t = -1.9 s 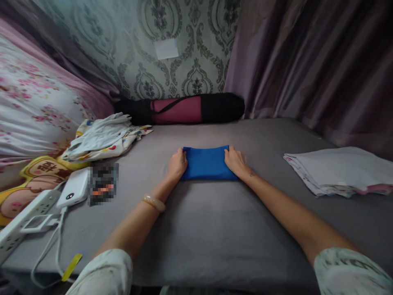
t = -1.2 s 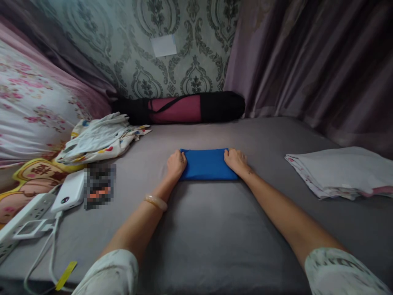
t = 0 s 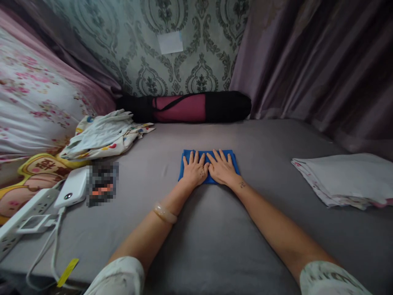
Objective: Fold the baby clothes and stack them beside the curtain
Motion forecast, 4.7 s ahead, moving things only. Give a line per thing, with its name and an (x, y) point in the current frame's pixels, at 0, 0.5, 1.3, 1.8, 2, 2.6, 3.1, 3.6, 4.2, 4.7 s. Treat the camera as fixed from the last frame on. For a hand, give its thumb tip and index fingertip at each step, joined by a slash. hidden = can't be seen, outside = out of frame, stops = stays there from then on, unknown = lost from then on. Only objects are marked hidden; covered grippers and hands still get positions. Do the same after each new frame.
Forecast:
left hand: (208, 163)/(204, 154) (207, 162)/(204, 155) (202, 160)/(201, 153) (208, 164)/(204, 154) (205, 161)/(199, 152) (197, 159)/(189, 152) (194, 158)/(190, 153) (175, 147)/(181, 149) (201, 160)/(198, 153) (202, 161)/(195, 152)
right hand: (210, 164)/(208, 154) (210, 163)/(208, 154) (204, 163)/(203, 154) (210, 163)/(210, 154) (214, 160)/(215, 150) (222, 158)/(227, 151) (206, 165)/(211, 155) unknown

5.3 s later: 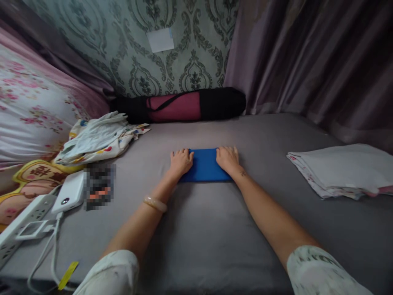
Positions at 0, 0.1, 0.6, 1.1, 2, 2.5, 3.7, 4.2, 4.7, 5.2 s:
blue baby shirt: (205, 165) (206, 164) (205, 165) (206, 163) (211, 152) (211, 155) stops
left hand: (193, 153)/(190, 151) (189, 152)/(189, 152) (189, 153)/(189, 152) (197, 148)/(197, 145) (186, 164)/(195, 160) (191, 153)/(195, 155) (209, 150)/(208, 144) (211, 148)/(210, 143) (206, 147)/(200, 141) (201, 148)/(194, 143)
right hand: (218, 150)/(218, 151) (221, 149)/(219, 150) (218, 150)/(218, 149) (225, 152)/(218, 142) (241, 155)/(229, 156) (228, 142)/(220, 140) (210, 152)/(209, 144) (214, 149)/(214, 142) (217, 148)/(221, 141) (222, 148)/(226, 142)

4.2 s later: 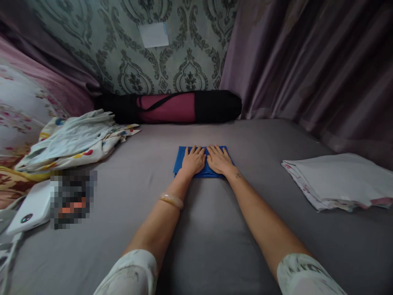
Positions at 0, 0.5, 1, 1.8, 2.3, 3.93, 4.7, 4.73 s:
blue baby shirt: (203, 161) (204, 161) (205, 161) (204, 161) (205, 161) hidden (298, 165) (305, 165)
left hand: (205, 154)/(205, 148) (199, 152)/(194, 146) (194, 153)/(187, 147) (199, 154)/(191, 147) (202, 156)/(191, 147) unknown
right hand: (209, 155)/(208, 147) (212, 153)/(216, 145) (217, 153)/(221, 147) (208, 157)/(211, 147) (212, 156)/(215, 147) unknown

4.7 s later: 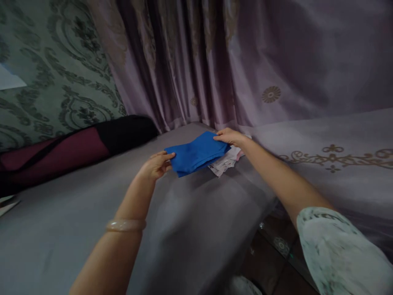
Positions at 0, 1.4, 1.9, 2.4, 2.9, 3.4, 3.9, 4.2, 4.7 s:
blue baby shirt: (196, 152) (231, 139) (229, 140) (228, 141) (227, 144) (226, 144) (221, 147) (216, 149) (160, 160)
left hand: (176, 155)/(172, 150) (215, 150)/(210, 146) (219, 150)/(208, 148) (227, 157)/(219, 149) (202, 173)/(201, 170) (138, 190)/(135, 191) unknown
right hand: (213, 139)/(213, 141) (238, 132)/(235, 131) (238, 133)/(237, 133) (225, 136)/(228, 134) (216, 144)/(218, 139) (212, 148)/(213, 143) (236, 137)/(242, 137) (218, 137)/(222, 132) (127, 195)/(128, 186)

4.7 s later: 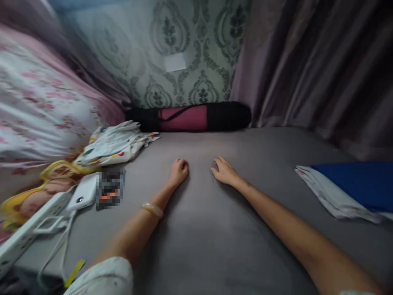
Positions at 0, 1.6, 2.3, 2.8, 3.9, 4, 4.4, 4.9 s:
white baby shirt with bear print: (113, 139) (115, 135) (153, 129) (188, 136) (214, 160) (213, 161) (217, 159) (220, 158)
left hand: (185, 165)/(188, 165) (117, 143)/(114, 142) (151, 103)/(151, 100) (187, 107)/(186, 92) (190, 143)/(188, 147) (190, 147)/(187, 144) (190, 143)/(188, 144) (189, 138)/(190, 135)
right hand: (213, 169)/(214, 162) (191, 174)/(191, 166) (192, 169)/(191, 162) (201, 147)/(206, 143) (234, 141)/(233, 146) (235, 142)/(234, 146) (241, 142)/(237, 146) (248, 138)/(243, 145)

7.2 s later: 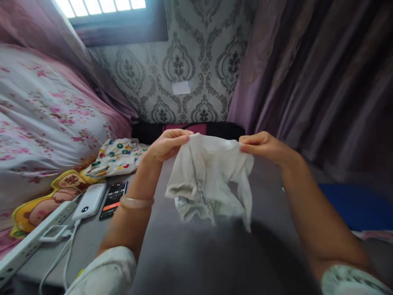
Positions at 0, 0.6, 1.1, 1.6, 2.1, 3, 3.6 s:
white baby shirt with bear print: (210, 177) (213, 147) (212, 152) (222, 178) (209, 214) (208, 191) (207, 191)
left hand: (194, 137)/(192, 140) (194, 130)/(191, 134) (190, 127)/(190, 131) (179, 132)/(179, 128) (189, 171)/(190, 173) (190, 159)/(192, 161) (195, 158)/(193, 159)
right hand: (237, 142)/(235, 146) (231, 132)/(231, 135) (235, 128)/(233, 131) (267, 129)/(259, 136) (223, 170)/(223, 174) (218, 161)/(219, 163) (214, 159)/(215, 160)

